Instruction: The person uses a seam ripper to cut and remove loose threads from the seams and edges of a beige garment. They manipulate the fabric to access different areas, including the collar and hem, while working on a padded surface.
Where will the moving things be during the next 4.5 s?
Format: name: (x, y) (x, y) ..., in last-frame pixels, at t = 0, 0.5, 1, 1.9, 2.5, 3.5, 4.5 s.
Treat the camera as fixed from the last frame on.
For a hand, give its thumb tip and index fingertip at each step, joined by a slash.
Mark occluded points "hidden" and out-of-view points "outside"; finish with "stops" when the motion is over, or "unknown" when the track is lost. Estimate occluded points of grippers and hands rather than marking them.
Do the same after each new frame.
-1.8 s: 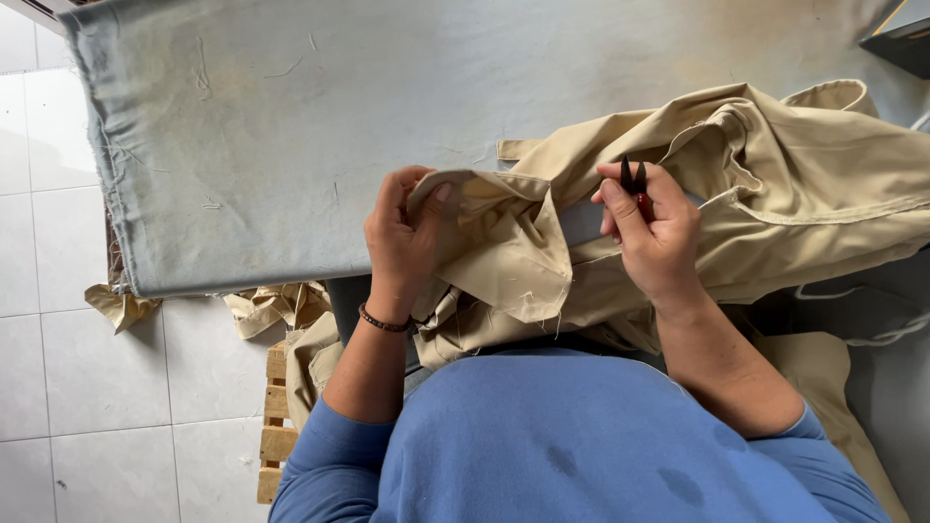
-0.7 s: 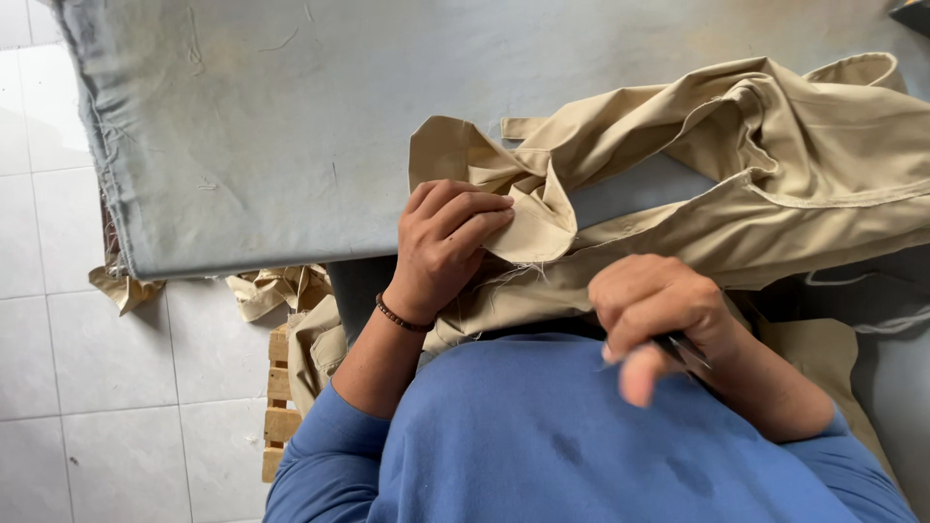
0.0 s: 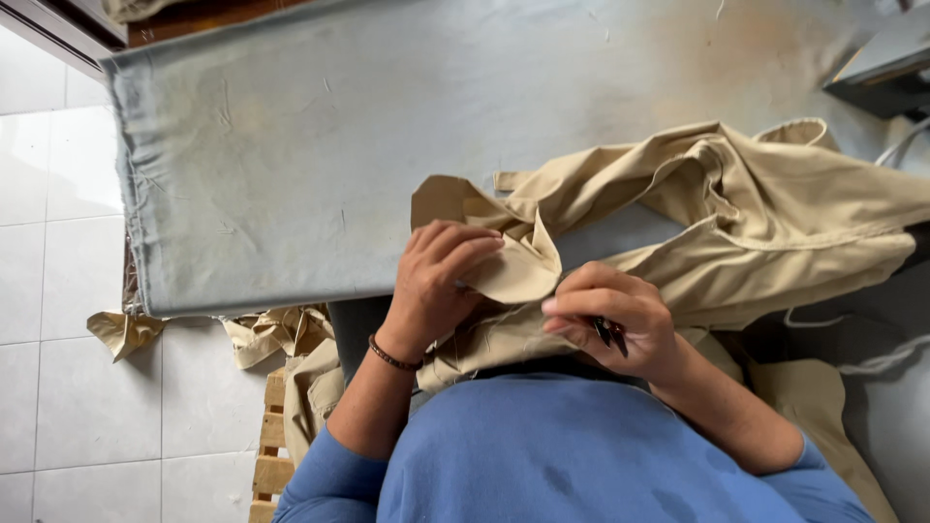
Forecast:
beige shirt with dark mesh lining: (705, 240) (687, 244) (681, 242) (667, 264) (671, 232) (646, 213) (661, 190)
black and red thread snips: (610, 334) (587, 280) (592, 248) (789, 231) (765, 232) (703, 197) (598, 215)
left hand: (486, 259)/(500, 248) (442, 229)/(451, 221) (366, 214)/(375, 216) (529, 237)/(532, 197) (485, 40)/(487, 56) (591, 204)/(588, 206) (575, 206)/(574, 216)
right hand: (547, 323)/(554, 320) (555, 268)/(543, 269) (555, 253)/(543, 253) (760, 201)/(747, 202) (721, 205)/(752, 182) (676, 175)/(677, 175) (604, 219)/(607, 217)

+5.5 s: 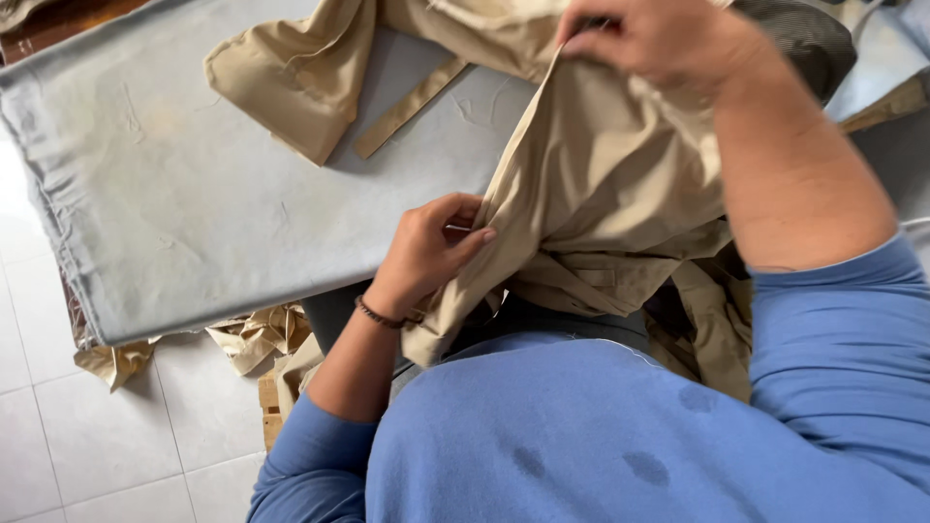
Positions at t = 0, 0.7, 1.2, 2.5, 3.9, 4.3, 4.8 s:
beige shirt with dark mesh lining: (610, 160) (557, 130) (538, 139) (521, 139) (510, 130) stops
black and red thread snips: (593, 23) (559, 23) (536, 22) (535, 65) (438, 206) (417, 236) (416, 217)
left hand: (491, 236)/(489, 214) (336, 157)/(310, 148) (437, 201)/(421, 144) (358, 213)/(351, 214) (347, 219)/(342, 240) (331, 224)/(346, 229) (341, 221)/(341, 227)

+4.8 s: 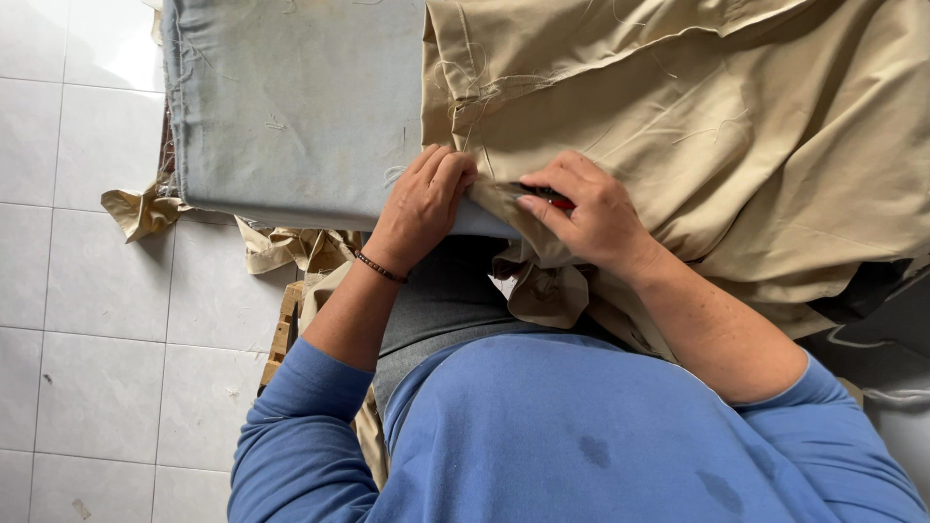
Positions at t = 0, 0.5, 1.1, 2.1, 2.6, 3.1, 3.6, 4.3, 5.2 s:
beige shirt with dark mesh lining: (683, 145) (675, 139) (713, 136) (700, 147) (691, 147) (693, 144) (700, 138) (685, 143) (685, 143)
black and red thread snips: (543, 195) (510, 189) (540, 230) (589, 223) (512, 163) (511, 191) (524, 161) (530, 169) (532, 175)
left hand: (472, 171)/(468, 176) (462, 169)/(459, 170) (498, 112)/(488, 91) (487, 149)/(477, 152) (490, 152)/(479, 154) (480, 153)/(471, 155) (488, 164)/(480, 167) (334, 235)/(331, 232) (400, 172)/(402, 175)
right hand: (523, 202)/(522, 184) (497, 190)/(505, 184) (521, 242)/(534, 200) (555, 233)/(551, 214) (504, 170)/(515, 160) (495, 194)/(512, 185) (517, 165)/(527, 153) (518, 172)/(528, 163) (516, 177)/(527, 165)

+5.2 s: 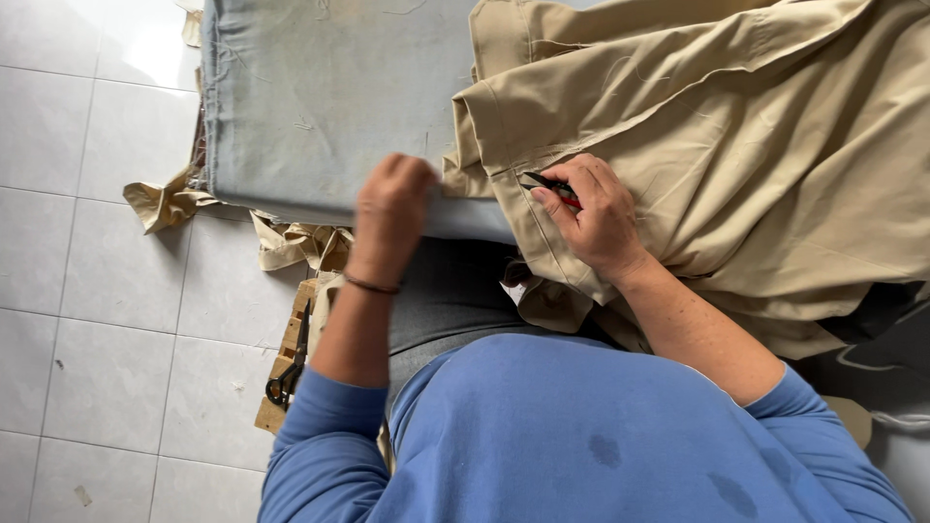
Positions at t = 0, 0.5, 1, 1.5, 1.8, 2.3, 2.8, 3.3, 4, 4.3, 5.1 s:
beige shirt with dark mesh lining: (697, 160) (734, 167) (729, 176) (721, 189) (727, 177) (720, 168) (721, 158) (712, 157) (735, 171) (755, 180) (730, 190)
black and red thread snips: (552, 186) (525, 228) (646, 204) (722, 141) (672, 233) (640, 197) (601, 174) (564, 169) (559, 265) (824, 148) outside
left hand: (422, 177)/(425, 180) (387, 136)/(395, 125) (638, 93)/(632, 101) (537, 46)/(539, 53) (545, 123)/(556, 117) (551, 142)/(543, 144) (540, 132)/(535, 137) (517, 124)/(520, 132) (527, 202)/(530, 171) (530, 193)/(530, 190) (555, 239)/(553, 246)
right hand: (536, 187)/(547, 176) (516, 240)/(527, 214) (624, 194)/(631, 186) (694, 122)/(703, 130) (657, 231)/(650, 247) (608, 197)/(616, 216) (587, 174)/(590, 156) (560, 169)/(569, 161) (550, 267)/(543, 261) (783, 131)/(772, 145) (929, 2)/outside

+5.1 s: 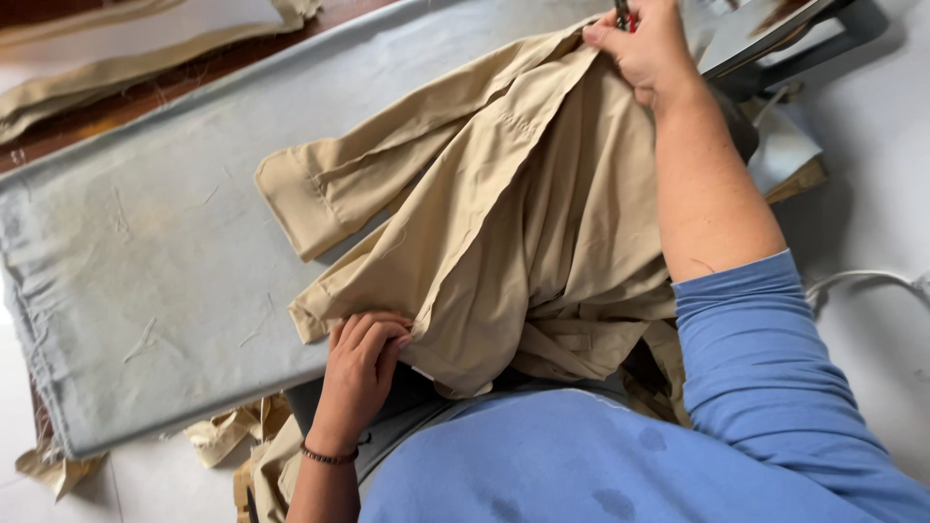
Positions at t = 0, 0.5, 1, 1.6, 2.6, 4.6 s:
beige shirt with dark mesh lining: (530, 218) (526, 205) (544, 224) (536, 213) (461, 209) (427, 206)
black and red thread snips: (623, 15) outside (692, 133) (754, 187) (621, 73) (591, 48)
left hand: (403, 336)/(405, 341) (406, 324)/(407, 329) (593, 165)/(604, 136) (513, 209)/(490, 169) (283, 129)/(254, 96) (205, 131)/(162, 95)
right hand: (582, 31)/(595, 33) outside/(632, 2) (623, 124)/(627, 136) (707, 163)/(719, 175) (571, 89)/(557, 73) (567, 70)/(570, 75)

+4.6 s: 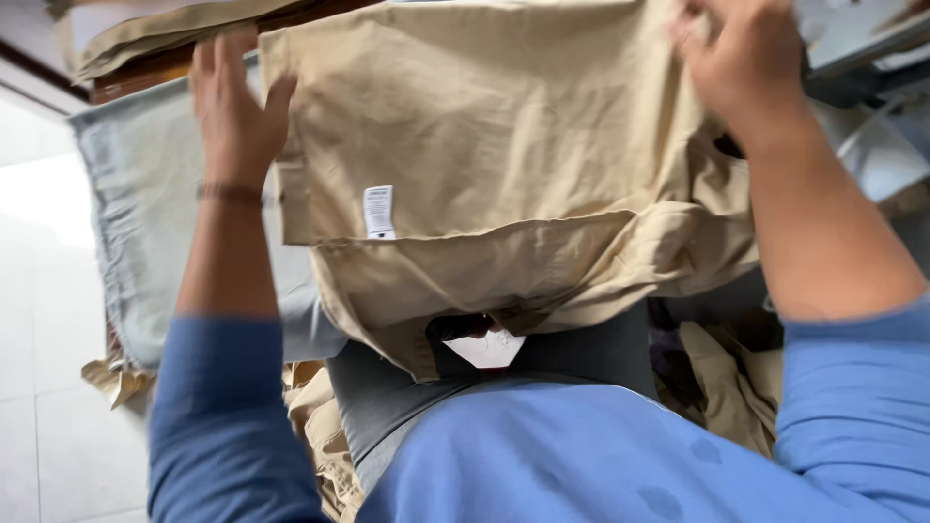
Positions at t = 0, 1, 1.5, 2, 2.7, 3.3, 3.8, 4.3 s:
beige shirt with dark mesh lining: (494, 182) (531, 171) (514, 155) (462, 112) (473, 132) stops
black and red thread snips: (703, 26) (775, 170) (809, 239) outside (631, 173) (657, 180) (521, 111) (551, 133)
left hand: (287, 82)/(252, 42) (331, 249)/(332, 231) (151, 189)/(153, 170) outside (449, 184)/(436, 143) (505, 99)/(503, 102) (498, 93)/(491, 97) (471, 101)/(466, 105)
right hand: (670, 49)/(672, 56) (632, 288)/(646, 312) (757, 237)/(758, 233) outside (616, 183)/(617, 185) (626, 173)/(629, 178) (521, 120)/(533, 104) (540, 128)/(548, 125)

